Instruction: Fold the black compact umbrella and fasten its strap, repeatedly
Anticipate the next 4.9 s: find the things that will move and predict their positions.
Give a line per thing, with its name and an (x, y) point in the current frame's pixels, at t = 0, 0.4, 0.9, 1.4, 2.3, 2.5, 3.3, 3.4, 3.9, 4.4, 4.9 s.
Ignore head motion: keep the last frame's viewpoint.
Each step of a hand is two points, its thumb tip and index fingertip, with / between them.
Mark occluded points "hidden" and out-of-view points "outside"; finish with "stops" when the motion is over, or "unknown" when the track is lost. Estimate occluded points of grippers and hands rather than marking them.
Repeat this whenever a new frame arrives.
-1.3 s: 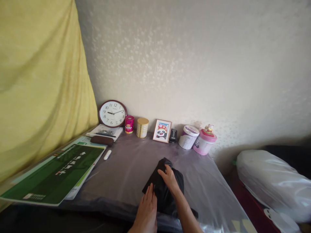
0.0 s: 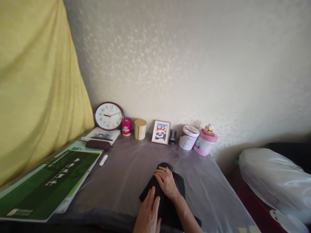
left hand: (152, 219)/(160, 198) (154, 218)/(157, 192) (147, 224)/(154, 189) (147, 226)/(153, 191) (147, 223)/(150, 198) (147, 217)/(146, 199) (150, 220)/(155, 190) (151, 220)/(155, 191) (151, 220)/(155, 191) (149, 222)/(154, 190) (147, 223)/(154, 189)
right hand: (157, 175)/(153, 176) (169, 164)/(166, 162) (186, 182)/(183, 185) (179, 176)/(176, 180) (158, 168)/(159, 165) (155, 171)/(153, 172) (157, 173)/(152, 173) (158, 168)/(154, 168) (157, 176)/(153, 176) (183, 174)/(181, 171) (180, 179)/(178, 179)

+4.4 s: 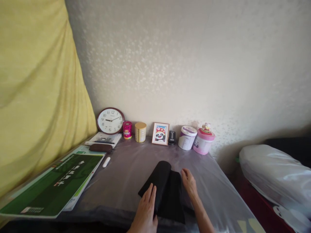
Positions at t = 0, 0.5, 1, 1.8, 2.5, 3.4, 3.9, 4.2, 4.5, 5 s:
left hand: (151, 218)/(155, 187) (149, 218)/(155, 187) (150, 220)/(154, 188) (148, 217)/(148, 195) (150, 215)/(159, 189) (143, 205)/(154, 187) (144, 213)/(152, 187) (145, 219)/(152, 186) (146, 220)/(152, 186) (142, 220)/(151, 186)
right hand: (182, 171)/(181, 169) (179, 176)/(178, 177) (176, 173)/(174, 178) (158, 166)/(159, 164) (154, 173)/(151, 170) (161, 167)/(158, 164) (158, 175)/(154, 171) (168, 169)/(167, 166) (172, 174)/(171, 171) (168, 178)/(167, 174)

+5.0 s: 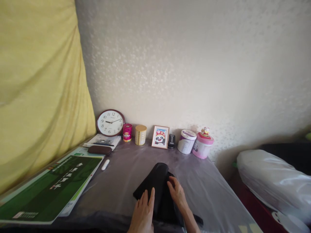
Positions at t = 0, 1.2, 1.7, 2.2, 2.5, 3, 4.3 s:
black compact umbrella: (158, 190) (161, 184) (160, 189) (166, 193) stops
left hand: (143, 226)/(152, 189) (144, 204)/(150, 197) (150, 216)/(153, 190) (151, 224)/(150, 190) (151, 225)/(151, 191) (151, 230)/(153, 194) (149, 221)/(157, 193)

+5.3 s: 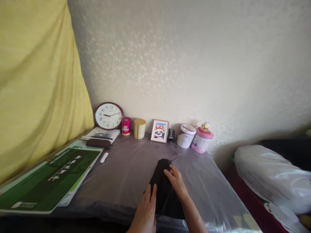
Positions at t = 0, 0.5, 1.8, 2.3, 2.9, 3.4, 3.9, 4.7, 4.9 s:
left hand: (147, 222)/(154, 187) (148, 219)/(152, 188) (153, 210)/(157, 187) (154, 214)/(158, 186) (146, 220)/(156, 187) (147, 218)/(153, 188) (148, 212)/(153, 187) stops
right hand: (165, 170)/(164, 167) (157, 171)/(158, 167) (159, 164)/(155, 166) (184, 177)/(182, 177) (168, 172)/(167, 169) (157, 170)/(158, 165) (155, 172)/(154, 175) (153, 178)/(148, 181) (156, 167)/(152, 173)

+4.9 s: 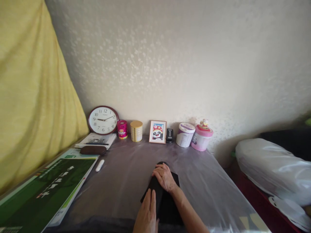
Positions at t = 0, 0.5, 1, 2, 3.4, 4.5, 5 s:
left hand: (151, 220)/(154, 192) (154, 219)/(154, 191) (149, 224)/(153, 191) (148, 220)/(149, 190) (147, 220)/(149, 193) (148, 219)/(147, 192) (146, 216)/(146, 193)
right hand: (156, 172)/(151, 178) (180, 170)/(177, 170) (174, 181)/(173, 179) (154, 178)/(151, 176) (172, 167)/(172, 166) (162, 170)/(164, 165) (155, 169)/(158, 163)

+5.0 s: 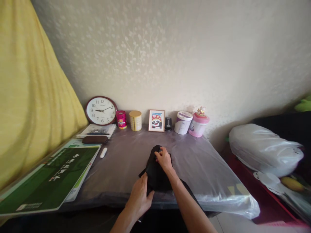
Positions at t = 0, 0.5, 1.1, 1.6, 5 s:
left hand: (150, 190)/(149, 173) (149, 191)/(150, 169) (147, 191)/(148, 170) (149, 189)/(148, 169) (163, 214)/(162, 191)
right hand: (156, 153)/(158, 148) (152, 159)/(151, 156) (156, 148)/(152, 149) (171, 155)/(171, 154) (164, 159)/(159, 159)

